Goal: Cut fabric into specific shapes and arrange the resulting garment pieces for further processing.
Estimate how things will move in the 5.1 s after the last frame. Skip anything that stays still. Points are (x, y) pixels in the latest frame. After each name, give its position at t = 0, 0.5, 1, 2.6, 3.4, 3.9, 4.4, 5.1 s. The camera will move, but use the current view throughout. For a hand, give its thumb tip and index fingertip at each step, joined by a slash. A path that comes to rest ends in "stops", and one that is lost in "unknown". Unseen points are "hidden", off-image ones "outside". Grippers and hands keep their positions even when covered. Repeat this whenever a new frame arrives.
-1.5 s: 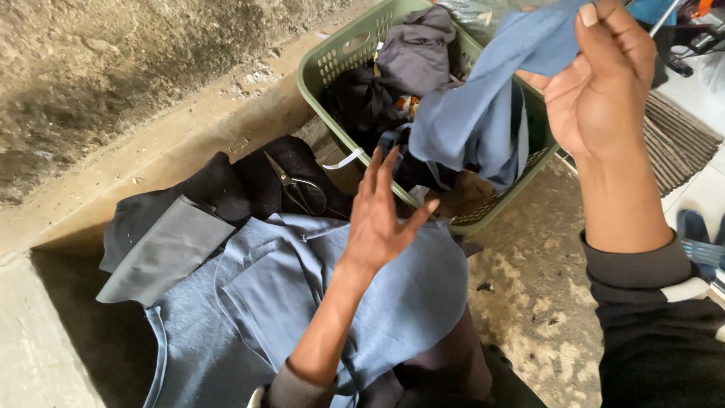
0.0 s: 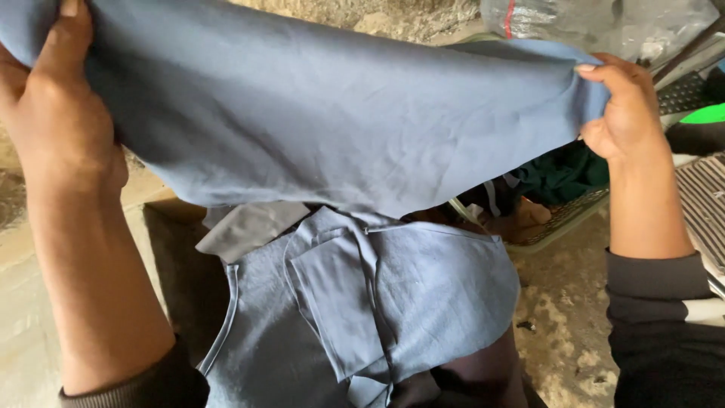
plain blue fabric panel: (334, 113) (303, 142) (294, 250) (303, 234) (351, 288) (364, 320) (377, 353) (375, 354)
left hand: (80, 11)/outside (27, 168)/(7, 178) (120, 380)/(146, 360) outside outside unknown

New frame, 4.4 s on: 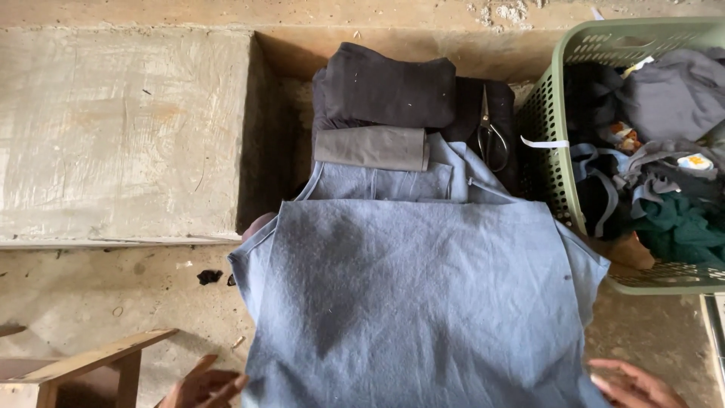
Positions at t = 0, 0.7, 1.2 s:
left hand: (246, 378)/(240, 373) (293, 208)/(280, 196) (287, 202)/(284, 199)
right hand: (594, 378)/(588, 364) (533, 212)/(543, 195) (533, 206)/(531, 207)

